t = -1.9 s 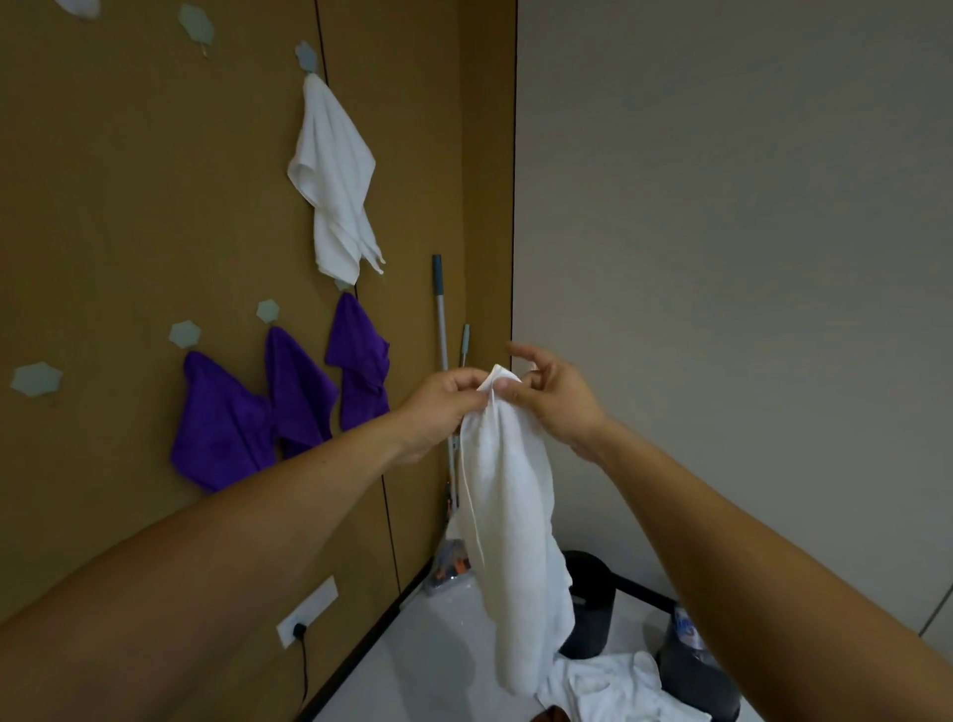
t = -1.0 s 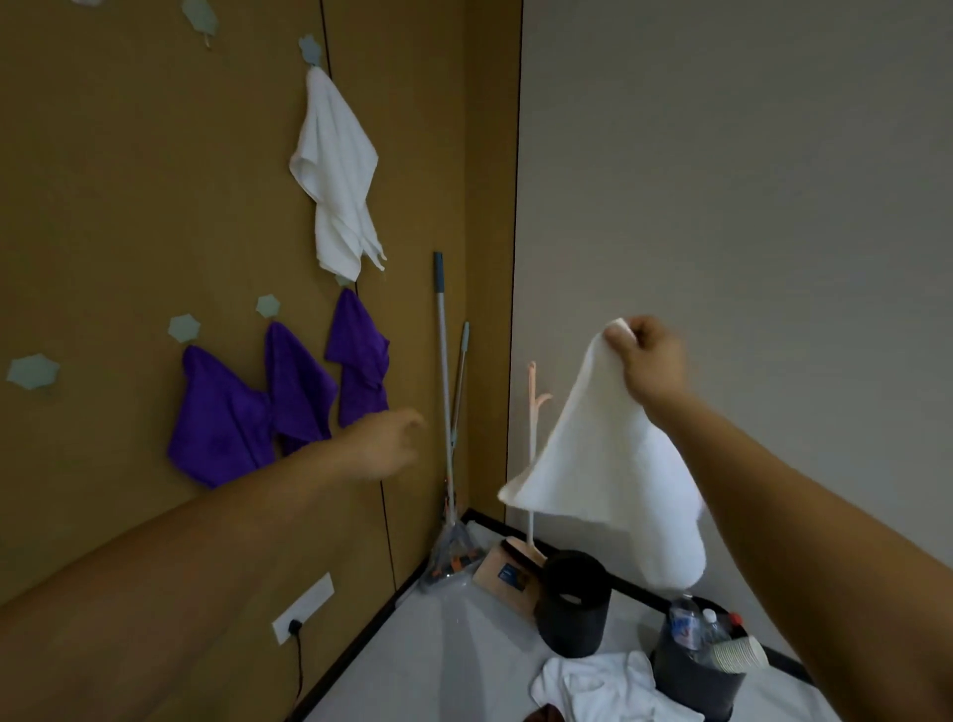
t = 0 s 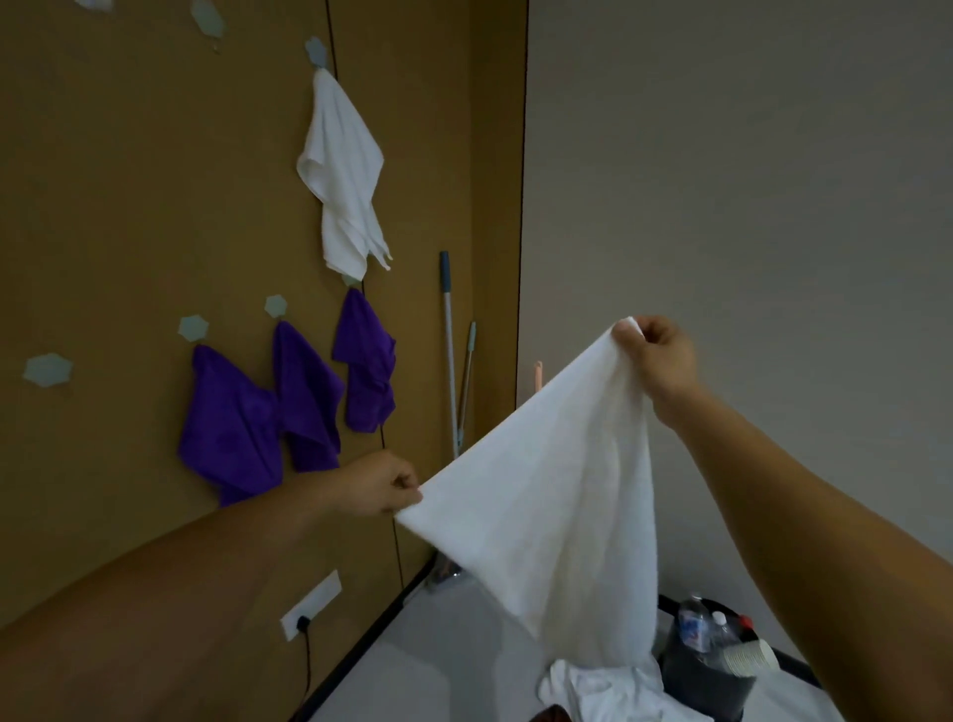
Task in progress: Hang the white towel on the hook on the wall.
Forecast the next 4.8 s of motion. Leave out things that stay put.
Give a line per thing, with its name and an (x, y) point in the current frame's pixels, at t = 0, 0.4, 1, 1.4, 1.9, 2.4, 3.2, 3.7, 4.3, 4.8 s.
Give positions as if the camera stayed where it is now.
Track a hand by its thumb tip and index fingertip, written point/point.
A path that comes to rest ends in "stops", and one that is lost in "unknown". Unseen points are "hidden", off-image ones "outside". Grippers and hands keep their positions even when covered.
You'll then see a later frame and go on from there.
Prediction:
white towel: (558, 499) (566, 466) (520, 478) (487, 466) (497, 518) (485, 459) (466, 491) (486, 460) (466, 473) (461, 468)
left hand: (424, 491)/(413, 498) (415, 489)/(415, 486) (404, 375)/(396, 365) (490, 326)/(493, 289) (468, 423)/(466, 397) (396, 403)/(395, 415) (290, 389)/(288, 402) (322, 372)/(332, 370) (345, 338)/(355, 341) (348, 369)/(338, 367)
right hand: (618, 323)/(618, 332) (640, 308)/(639, 316) (685, 363)/(681, 376) (572, 355)/(573, 359) (492, 310)/(495, 326) (600, 291)/(595, 309) (573, 322)/(574, 331) (615, 327)/(614, 330) (610, 386)/(614, 370) (593, 380)/(580, 388)

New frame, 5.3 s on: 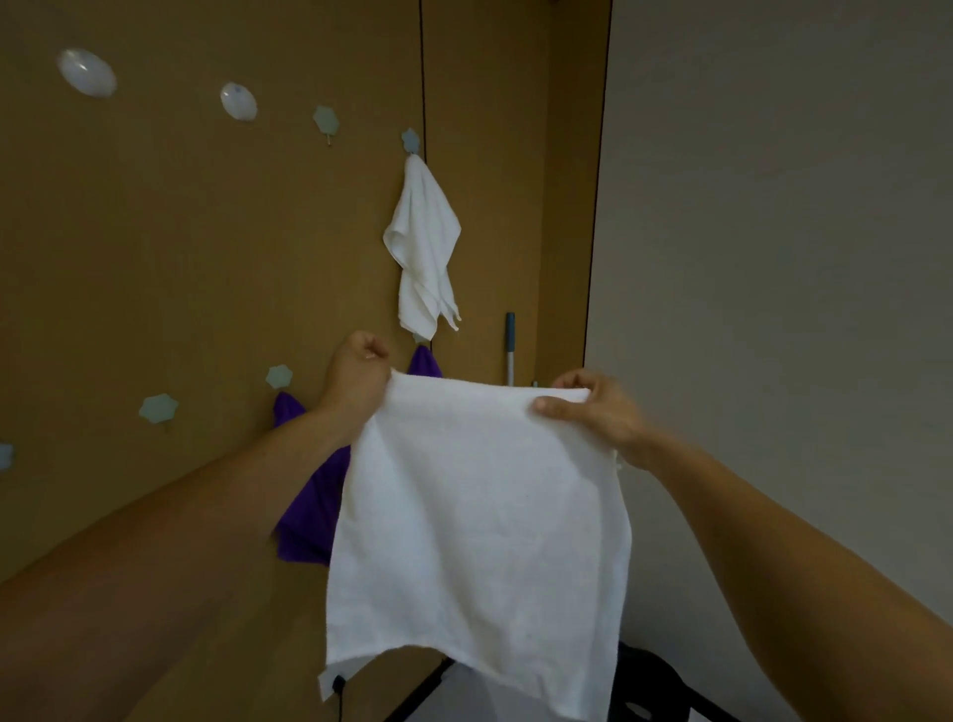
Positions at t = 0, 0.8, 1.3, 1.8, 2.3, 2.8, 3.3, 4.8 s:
white towel: (479, 521) (341, 330) (338, 283) (332, 254) (343, 253) (347, 252) (348, 253) hidden
left hand: (377, 366)/(387, 359) (335, 248)/(321, 260) (321, 162)/(312, 180) (321, 123)/(310, 131) (332, 164)/(315, 171) (329, 150)/(328, 144) (327, 162)/(321, 174) (516, 601)/(523, 580)
right hand: (533, 398)/(551, 398) (372, 251)/(377, 255) (352, 167)/(362, 173) (341, 128)/(349, 131) (346, 168)/(358, 168) (343, 157)/(337, 141) (346, 162)/(346, 188) (572, 627)/(594, 620)

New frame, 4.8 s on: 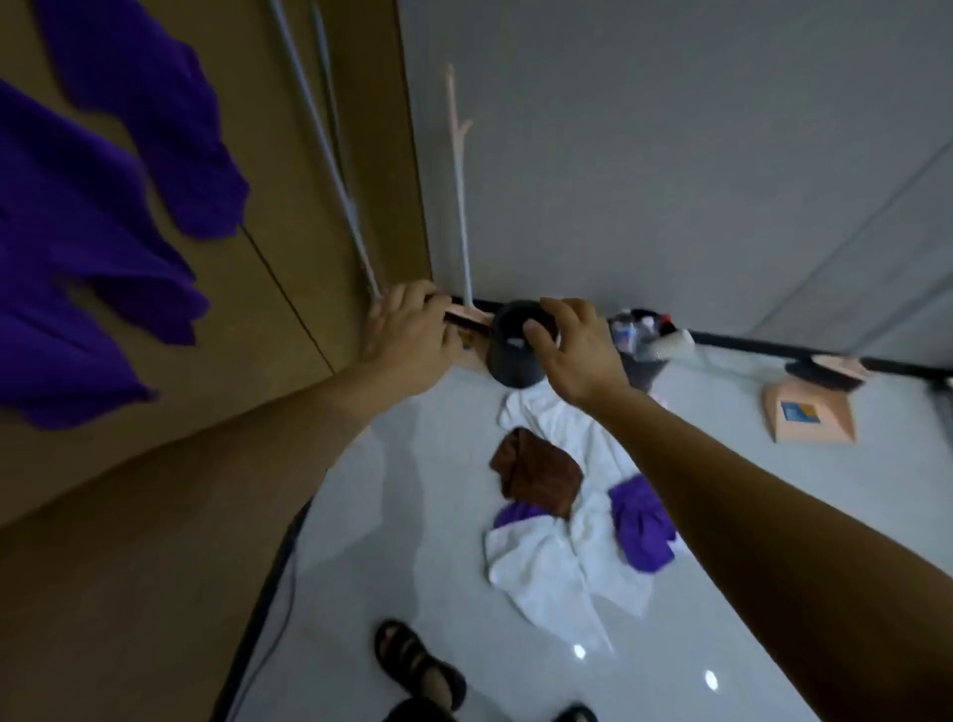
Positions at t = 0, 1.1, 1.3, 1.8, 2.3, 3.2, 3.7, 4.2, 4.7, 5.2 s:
white towel: (543, 576) (535, 559) (537, 553) (552, 491) (540, 313) (408, 330) (354, 307) (363, 400) (380, 379) (366, 413)
left hand: (452, 325)/(446, 297) (516, 570)/(511, 550) (519, 585)/(514, 549) (560, 471)/(548, 466) (531, 265)/(502, 287) (141, 320)/(95, 348) outside outside outside outside
right hand: (534, 323)/(546, 304) (542, 571)/(556, 556) (546, 579)/(547, 580) (574, 456)/(582, 440) (574, 240)/(580, 250) outside outside (533, 75)/(516, 98) (548, 110)/(524, 86) (517, 71)/(512, 67)

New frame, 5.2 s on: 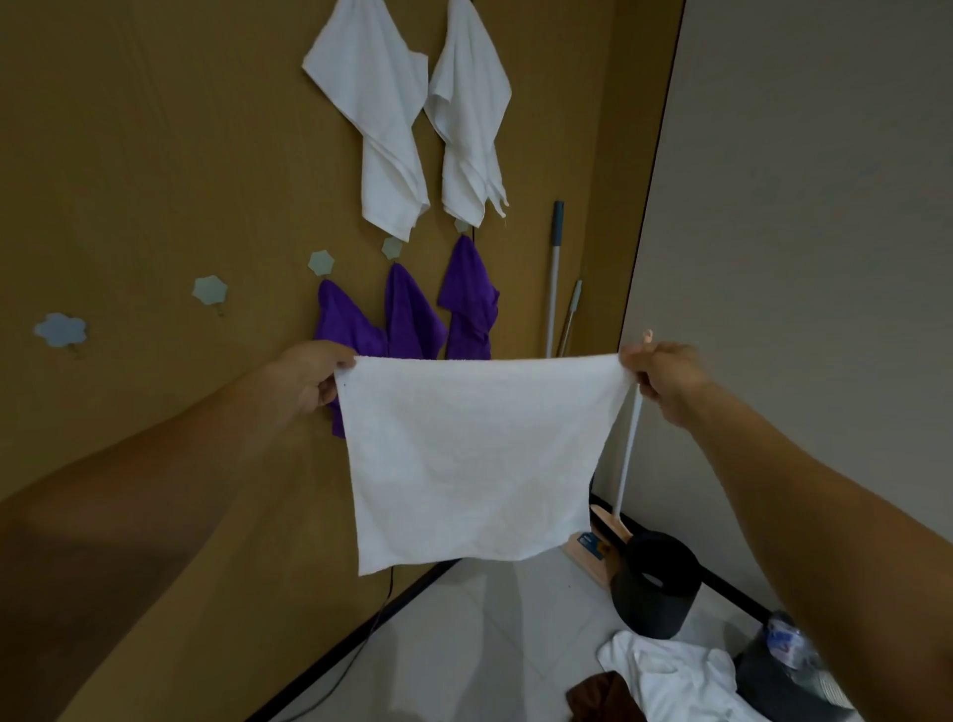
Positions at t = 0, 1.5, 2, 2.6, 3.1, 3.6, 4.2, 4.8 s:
white towel: (474, 459) (502, 421) (501, 445) (496, 424) (404, 373) (294, 250) (282, 95) (288, 94)
left hand: (354, 367)/(357, 366) (377, 314)/(366, 324) (389, 298)/(388, 310) (451, 310)/(435, 329) (362, 247)/(351, 250) (248, 85)/(245, 112) outside outside
right hand: (623, 355)/(621, 353) (629, 328)/(648, 327) (570, 312)/(584, 322) (539, 300)/(551, 307) (407, 251)/(421, 254) (302, 97)/(318, 109) outside outside

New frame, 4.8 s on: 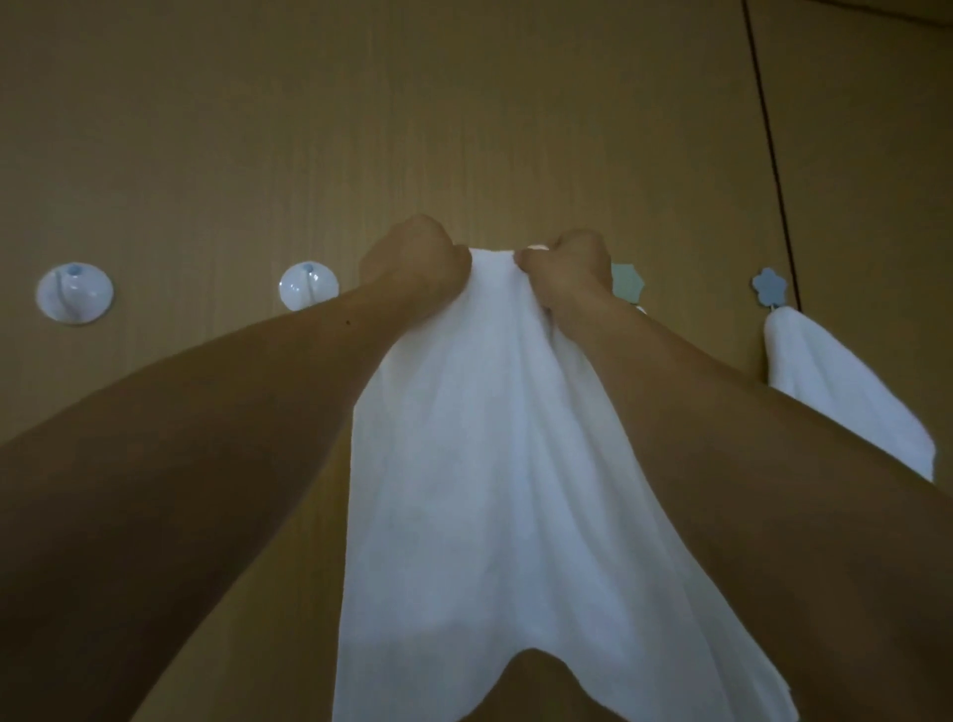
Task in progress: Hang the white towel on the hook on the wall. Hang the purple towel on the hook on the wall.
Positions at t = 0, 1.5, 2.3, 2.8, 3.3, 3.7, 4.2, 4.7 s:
white towel: (506, 484) (447, 579) hidden hidden hidden hidden hidden hidden
left hand: (458, 245)/(440, 264) (465, 412)/(452, 366) unknown
right hand: (521, 253)/(533, 265) (514, 418)/(573, 366) unknown

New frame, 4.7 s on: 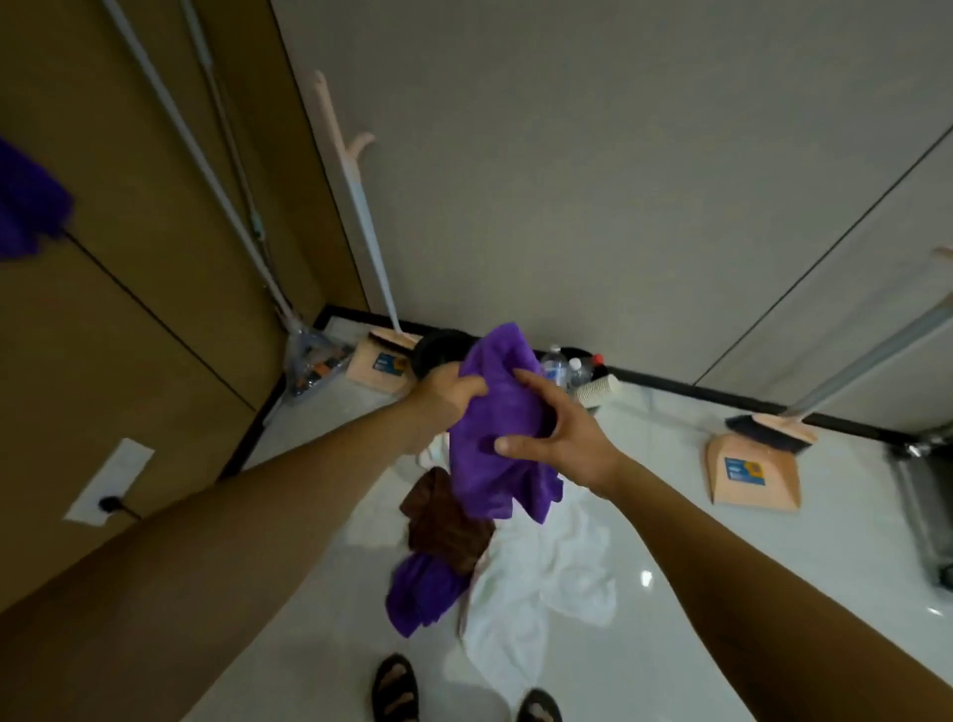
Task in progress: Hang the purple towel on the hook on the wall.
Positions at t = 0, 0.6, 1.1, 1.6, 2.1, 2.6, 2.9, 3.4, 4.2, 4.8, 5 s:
purple towel: (500, 424) (347, 518) outside outside outside outside outside outside outside outside outside
left hand: (483, 390)/(495, 387) (347, 417)/(326, 370) outside unknown
right hand: (495, 447)/(509, 381) (256, 324)/(247, 321) outside unknown

